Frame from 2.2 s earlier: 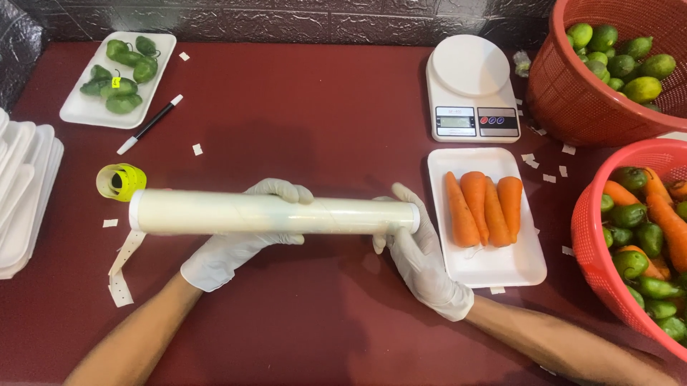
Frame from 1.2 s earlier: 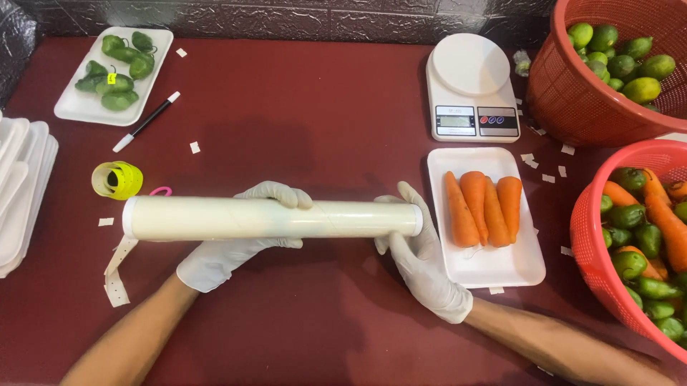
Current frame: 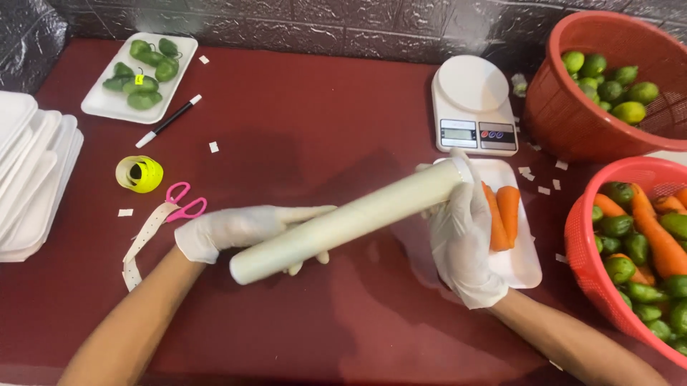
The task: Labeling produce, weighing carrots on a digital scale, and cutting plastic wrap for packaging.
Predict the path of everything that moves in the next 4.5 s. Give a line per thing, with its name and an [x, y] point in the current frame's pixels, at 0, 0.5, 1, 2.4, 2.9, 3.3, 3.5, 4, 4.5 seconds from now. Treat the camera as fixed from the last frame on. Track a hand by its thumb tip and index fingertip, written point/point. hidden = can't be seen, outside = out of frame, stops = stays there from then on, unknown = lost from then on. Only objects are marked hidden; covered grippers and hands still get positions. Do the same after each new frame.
roll of clear plastic wrap: [349, 221] [336, 166] [331, 160] [325, 154] [319, 150] [316, 147] [314, 146] [305, 141] [300, 139]
left hand: [278, 201]/[338, 208] [294, 208]/[337, 185] [290, 204]/[333, 200] [287, 199]/[330, 193] [290, 188]/[322, 202] [283, 186]/[321, 206] [287, 185]/[317, 196] [282, 178]/[313, 194] [281, 168]/[313, 188]
right hand: [468, 180]/[459, 150] [370, 125]/[403, 34] [342, 132]/[407, 15] [321, 164]/[329, 87] [309, 175]/[314, 103] [305, 184]/[305, 119] [307, 191]/[305, 112] [298, 199]/[296, 127] [293, 201]/[298, 124]

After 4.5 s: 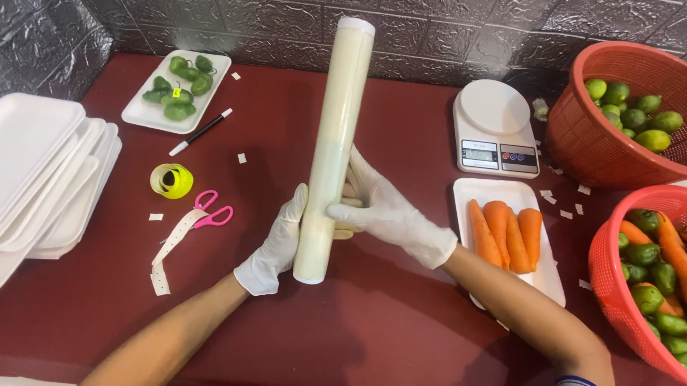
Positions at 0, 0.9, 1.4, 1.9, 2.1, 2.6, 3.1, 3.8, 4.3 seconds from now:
roll of clear plastic wrap: [333, 152] [328, 149] [326, 146] [321, 144] [320, 145] [324, 137] [362, 156] [376, 164] [371, 168]
left hand: [314, 179]/[342, 200] [312, 169]/[337, 202] [307, 168]/[330, 198] [309, 168]/[332, 201] [300, 174]/[341, 195] [304, 184]/[333, 183] [328, 202]/[341, 170] [334, 212]/[343, 170] [331, 213]/[354, 185]
right hand: [324, 211]/[331, 138] [312, 224]/[340, 143] [308, 229]/[332, 149] [307, 253]/[332, 151] [308, 260]/[332, 145] [319, 213]/[335, 124] [451, 89]/[432, 78] [457, 102]/[449, 107] [454, 89]/[454, 103]

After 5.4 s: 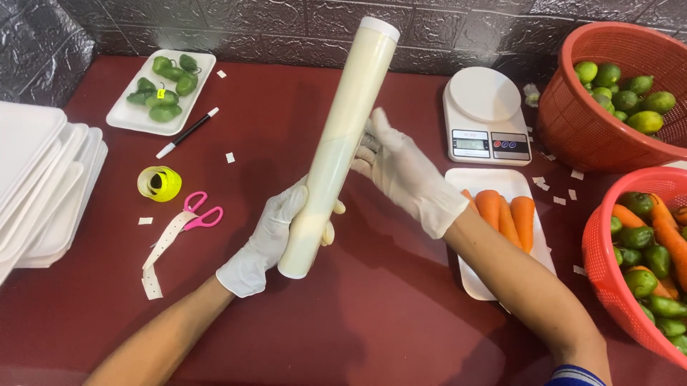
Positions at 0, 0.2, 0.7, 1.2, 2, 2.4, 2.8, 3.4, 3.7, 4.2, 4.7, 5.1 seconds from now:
roll of clear plastic wrap: [336, 149] [336, 147] [338, 151] [331, 148] [313, 133] [302, 130] [284, 125] [262, 126] [265, 130] [314, 160] [317, 152] [324, 165]
left hand: [305, 190]/[328, 171] [304, 189]/[328, 171] [307, 191]/[330, 176] [301, 186]/[328, 188] [311, 179]/[315, 165] [294, 178]/[305, 169] [281, 166]/[286, 155] [254, 152]/[274, 154] [271, 167]/[291, 152] [284, 208]/[325, 195] [300, 210]/[327, 194] [300, 220]/[335, 211]
right hand: [379, 106]/[346, 121] [370, 117]/[357, 125] [377, 116]/[374, 127] [380, 110]/[368, 124] [335, 161]/[335, 165] [336, 153]/[332, 158] [301, 200]/[299, 196] [313, 193]/[312, 186] [330, 163]/[314, 168] [391, 100]/[355, 103] [403, 95]/[398, 111] [412, 94]/[412, 109]

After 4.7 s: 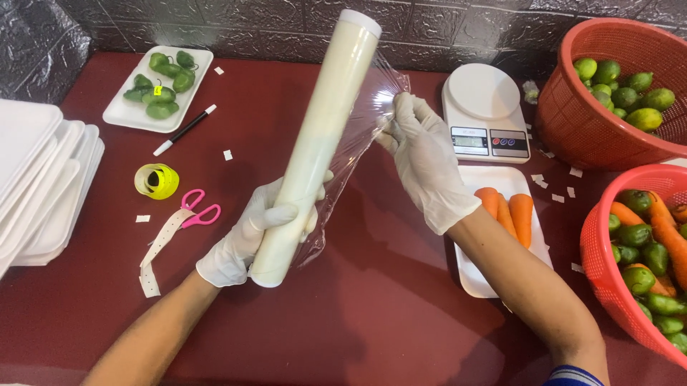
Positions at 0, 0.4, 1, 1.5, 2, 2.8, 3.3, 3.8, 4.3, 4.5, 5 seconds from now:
roll of clear plastic wrap: [313, 149] [321, 162] [297, 145] [295, 140] [267, 128] [253, 125] [304, 152] [317, 163] [321, 166] [318, 166] [319, 174]
left hand: [297, 207]/[323, 191] [297, 218]/[332, 208] [289, 192]/[304, 194] [301, 185]/[304, 187] [269, 169]/[283, 161] [247, 159]/[267, 142] [275, 193]/[307, 183] [292, 199]/[320, 198] [294, 204]/[323, 199] [295, 201]/[324, 195] [329, 217]/[324, 190]
right hand: [401, 91]/[396, 107] [410, 90]/[410, 105] [334, 144]/[308, 154] [337, 155]/[334, 160] [316, 168]/[309, 178] [310, 193]/[305, 197] [365, 126]/[324, 141] [372, 128]/[336, 138] [367, 127]/[356, 144] [386, 127]/[375, 138] [385, 127]/[374, 140]

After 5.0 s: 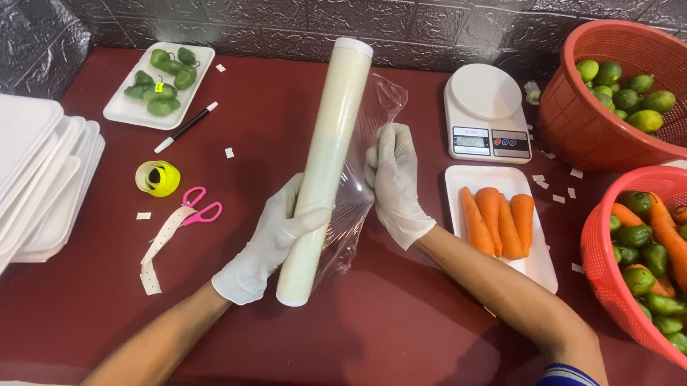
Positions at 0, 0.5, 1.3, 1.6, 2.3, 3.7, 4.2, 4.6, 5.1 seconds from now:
roll of clear plastic wrap: [322, 173] [310, 153] [284, 157] [268, 155] [262, 167] [295, 230] stops
left hand: [332, 216]/[327, 189] [306, 195]/[322, 185] [317, 210]/[309, 164] [288, 203]/[296, 150] [290, 208]/[292, 151] [310, 217]/[280, 211] [303, 220]/[272, 209] [302, 217]/[270, 206] [309, 222]/[272, 213]
right hand: [389, 127]/[378, 139] [405, 112]/[394, 124] [414, 96]/[403, 108] [427, 87]/[417, 98] [466, 79]/[454, 90] [362, 215]/[379, 150] [365, 235]/[380, 157] [397, 300]/[383, 192] [394, 263]/[399, 174]

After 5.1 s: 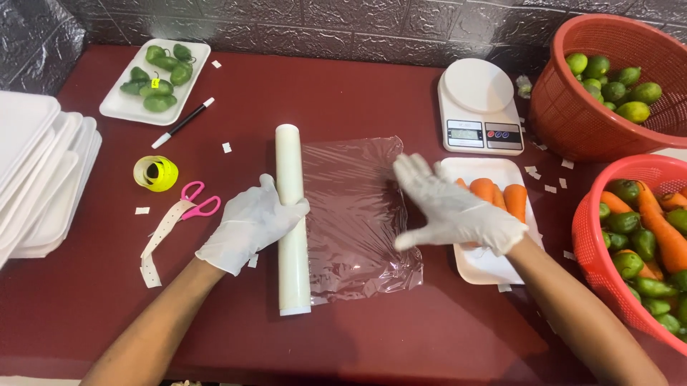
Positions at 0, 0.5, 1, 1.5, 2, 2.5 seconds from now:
white foam tray of carrots: [492, 219] [492, 219] [493, 222] [493, 221] [411, 213] [362, 211]
left hand: [310, 210]/[273, 204] [304, 185]/[256, 180] [408, 194]/[396, 193] [447, 208]/[443, 216] [363, 197]/[361, 204] [310, 199]/[305, 202]
right hand: [393, 251]/[397, 164] [544, 250]/[527, 196] [545, 234]/[538, 203] [538, 238]/[532, 201] [452, 216]/[445, 185] [404, 212]/[395, 186]

